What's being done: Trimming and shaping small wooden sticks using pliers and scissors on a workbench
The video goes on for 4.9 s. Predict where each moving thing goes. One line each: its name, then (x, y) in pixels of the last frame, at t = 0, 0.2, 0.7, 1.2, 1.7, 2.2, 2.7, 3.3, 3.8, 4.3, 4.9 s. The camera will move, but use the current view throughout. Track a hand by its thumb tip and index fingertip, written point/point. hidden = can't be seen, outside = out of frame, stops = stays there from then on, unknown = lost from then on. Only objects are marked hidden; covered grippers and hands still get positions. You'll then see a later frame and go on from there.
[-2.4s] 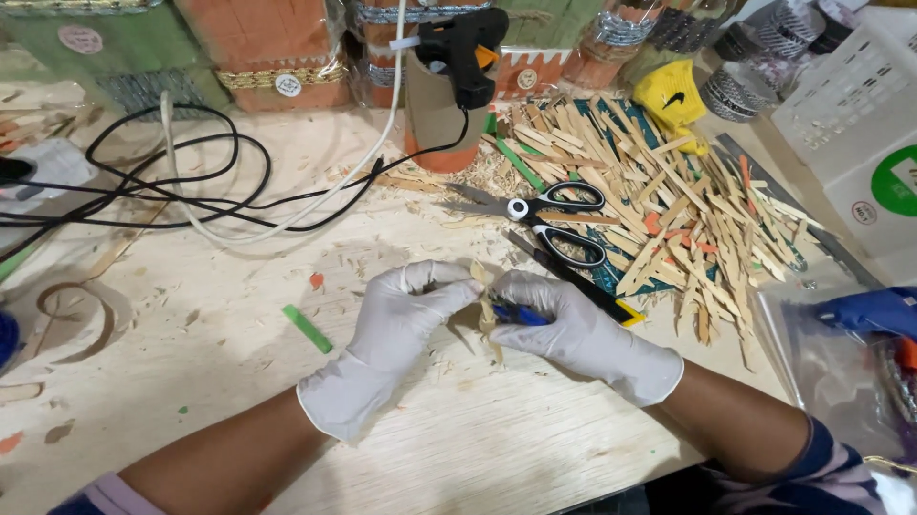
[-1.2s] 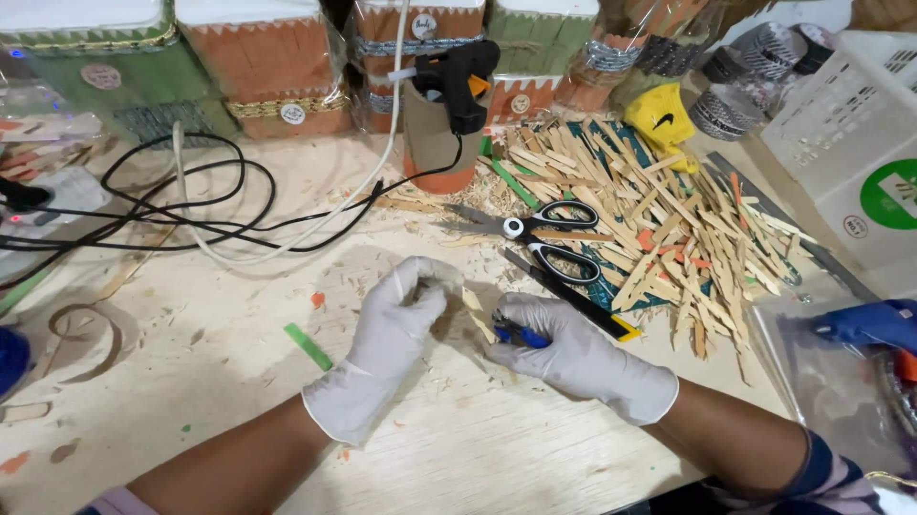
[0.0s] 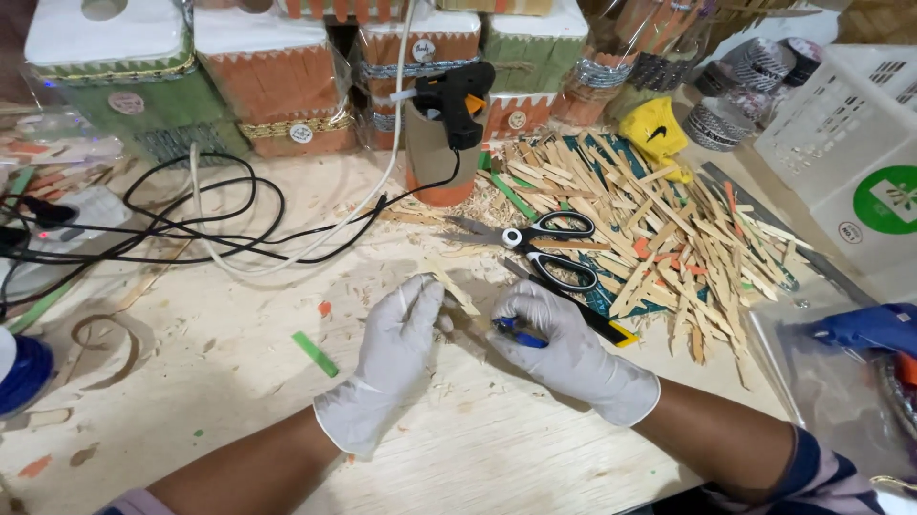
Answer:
blue-handled cutting pliers: (517, 333) (524, 330) (512, 339) (475, 353) (483, 357) stops
notched wooden stick: (451, 288) (457, 287) (452, 292) (438, 285) (464, 296) (478, 280) (478, 289) (468, 306) (474, 296) (470, 280) (466, 276)
left hand: (441, 285)/(455, 305) (416, 275)/(442, 286) (457, 296)/(457, 290) (435, 282)/(436, 275) (459, 293)/(452, 274) (460, 295)/(468, 305) (469, 315)/(473, 309) (481, 331)/(474, 325) (466, 318)/(469, 311) (478, 321)/(473, 316) (476, 316)/(472, 312)
right hand: (485, 336)/(494, 328) (488, 328)/(497, 324) (478, 348)/(488, 330) (473, 374)/(485, 319) (477, 342)/(487, 342) (488, 331)/(491, 329) (486, 334)/(496, 336) (485, 343)/(495, 343) (486, 338)/(499, 343) (477, 343)/(489, 332) (473, 344)/(488, 337)

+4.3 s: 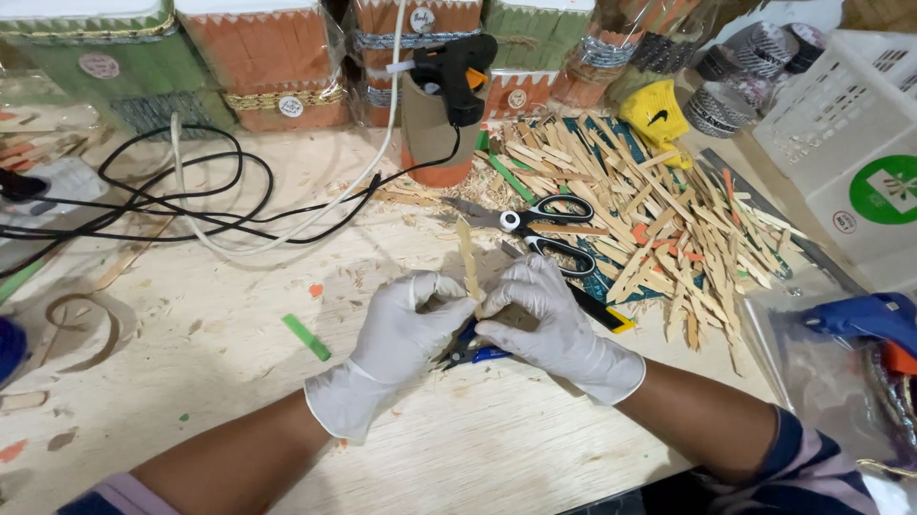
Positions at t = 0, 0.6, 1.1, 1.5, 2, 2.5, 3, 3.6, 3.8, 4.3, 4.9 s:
notched wooden stick: (468, 263) (465, 258) (544, 250) hidden hidden hidden hidden hidden hidden hidden hidden
tan wooden stick: hidden hidden hidden hidden hidden (622, 209) (567, 191) (511, 236) (619, 190) hidden hidden
left hand: (476, 305)/(471, 300) (475, 300)/(470, 296) (429, 264)/(441, 261) (436, 267)/(447, 264) (429, 262)/(443, 260) (431, 257)/(445, 259) (448, 276)/(453, 264) (428, 271)/(432, 241) (422, 257)/(445, 241) (417, 255)/(442, 249) (421, 262)/(449, 254)
right hand: (475, 328)/(488, 317) (472, 328)/(486, 321) (543, 300)/(557, 305) (735, 267)/(761, 264) (547, 277)/(565, 204) (600, 227)/(614, 218) (574, 238)/(577, 219) (514, 256)/(524, 258) (612, 197)/(617, 180) (667, 169)/(667, 168) (671, 171)/(665, 172)

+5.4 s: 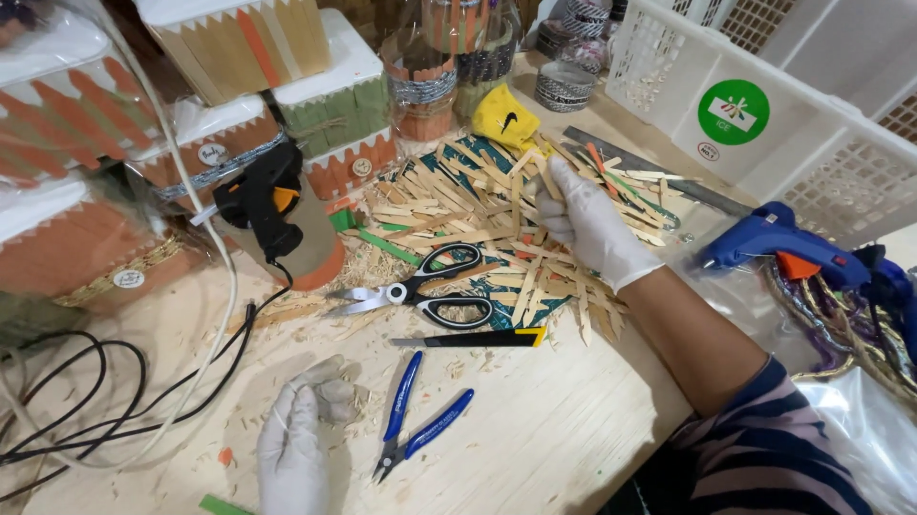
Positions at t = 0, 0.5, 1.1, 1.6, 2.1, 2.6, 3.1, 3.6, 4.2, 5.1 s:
black and white scissors: (407, 293) (407, 293) (407, 293) (407, 286) (408, 280) (406, 343) (418, 335) (388, 427) (381, 445) (388, 437)
flat wooden craft stick: (549, 179) (433, 291) (340, 413) (318, 413) (333, 415) (295, 424) (297, 420) (314, 467) (327, 493) (338, 500)
left hand: (305, 390)/(335, 367) (344, 394)/(349, 372) (338, 395)/(335, 379) (306, 387)/(310, 380) (331, 388)/(330, 377) (273, 407)/(319, 403) (299, 416)/(298, 418) (315, 462)/(299, 451) (325, 456)/(302, 452) (335, 458)/(314, 448)
right hand: (556, 157)/(533, 188) (442, 291)/(444, 299) (385, 446)/(383, 396) (444, 306)/(441, 263) (454, 308)/(447, 271) (431, 395)/(431, 344) (407, 421)/(410, 377) outside/(389, 447) outside/(370, 462) outside/(377, 462)

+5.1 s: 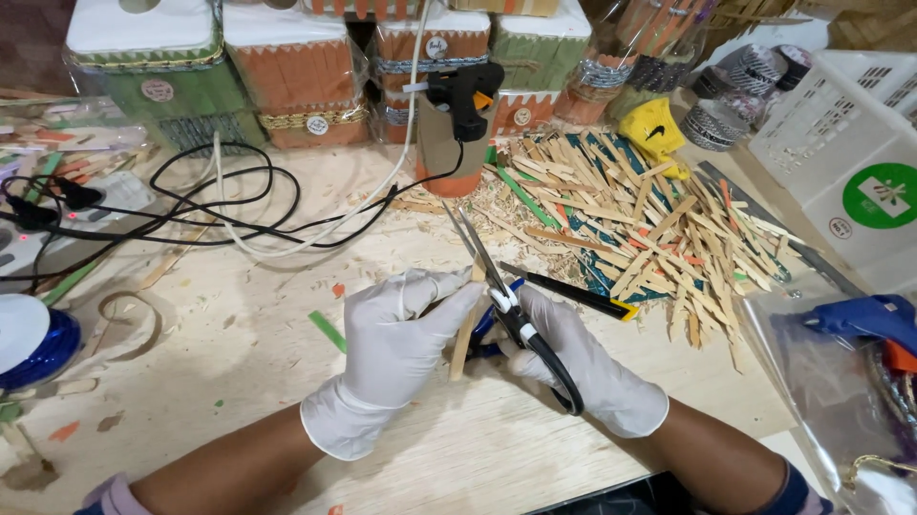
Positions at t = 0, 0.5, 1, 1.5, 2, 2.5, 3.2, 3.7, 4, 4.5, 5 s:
left hand: (477, 289)/(467, 272) (475, 292)/(468, 278) (481, 302)/(474, 289) (484, 292)/(476, 278) (480, 293)/(470, 281) (491, 291)/(485, 284) (488, 297)/(476, 278) (482, 288)/(464, 262) (486, 295)/(472, 272) (482, 307)/(473, 288) (486, 302)/(477, 280)
right hand: (477, 361)/(487, 324) (481, 368)/(493, 332) (475, 368)/(493, 332) (484, 361)/(494, 331) (453, 354)/(473, 322) (463, 349)/(476, 320) (474, 355)/(471, 326) (485, 346)/(490, 337) (482, 355)/(493, 343) (474, 372)/(497, 354) (483, 373)/(502, 349)

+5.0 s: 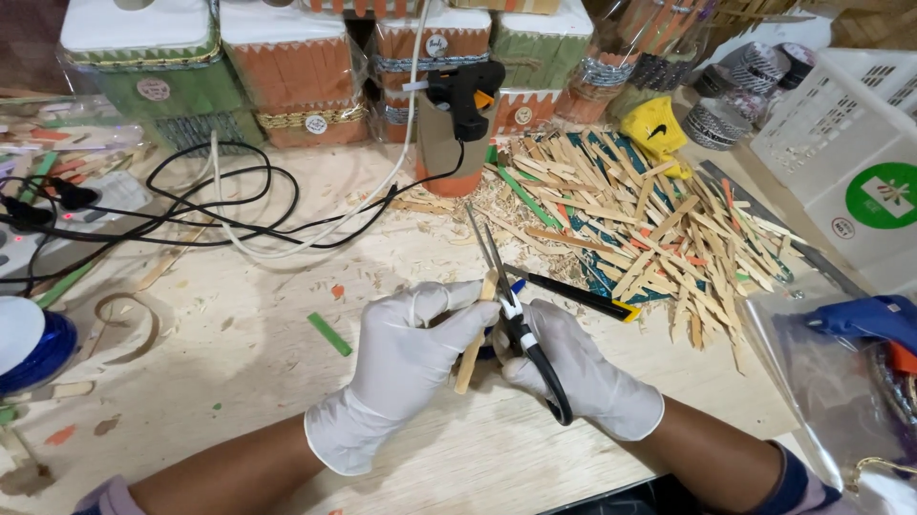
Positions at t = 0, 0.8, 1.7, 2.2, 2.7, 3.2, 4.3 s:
black and white scissors: (513, 312) (518, 314) (538, 283) (519, 295) (521, 299) (531, 278) (580, 241)
flat wooden craft stick: (476, 333) (478, 336) (462, 306) (475, 312) (462, 292) (456, 281) (520, 307)
left hand: (491, 304)/(482, 281) (494, 314)/(494, 299) (479, 280)/(466, 261) (492, 296)/(482, 280) (470, 276)/(453, 255) (465, 270)/(446, 250) (491, 352)/(531, 354)
right hand: (487, 375)/(507, 351) (516, 371)/(519, 356) (492, 324)/(505, 325) (466, 352)/(482, 330) (476, 342)/(494, 318) (482, 331)/(492, 314) (518, 302)/(524, 280)

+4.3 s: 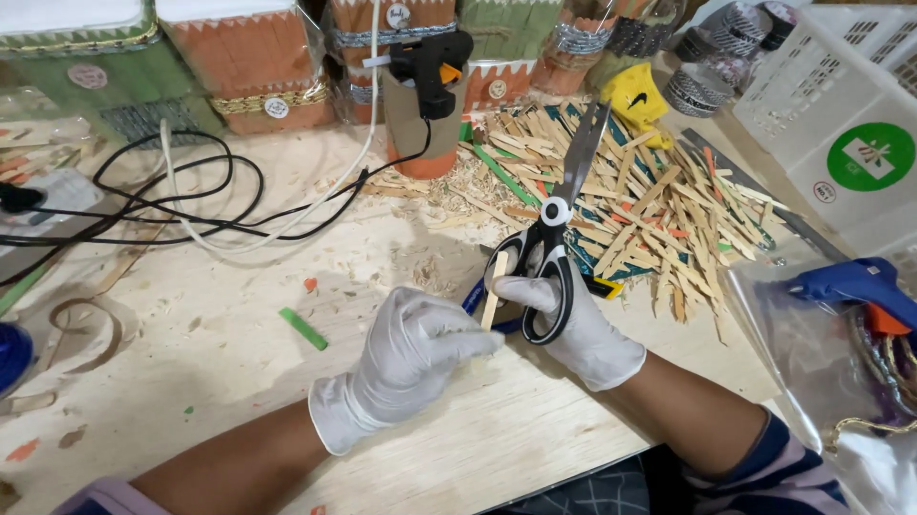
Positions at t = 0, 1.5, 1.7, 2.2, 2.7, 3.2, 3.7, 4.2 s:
black and white scissors: (553, 219) (494, 266) (487, 282) (482, 299) (484, 304) (489, 292) stops
flat wooden craft stick: (494, 290) (426, 278) (427, 278) (447, 310) (445, 318) (378, 268) (385, 257) (399, 255)
left hand: (465, 338)/(504, 340) (431, 271)/(423, 256) (428, 265)/(422, 252) (456, 293)/(444, 282) (453, 298)/(445, 281) (388, 263)/(389, 254) (388, 260)/(383, 256) (403, 257)/(400, 247)
right hand: (492, 285)/(498, 262) (452, 321)/(457, 316) (465, 335)/(469, 326) (460, 357)/(470, 339) (456, 366)/(472, 343) (449, 337)/(485, 297) stops

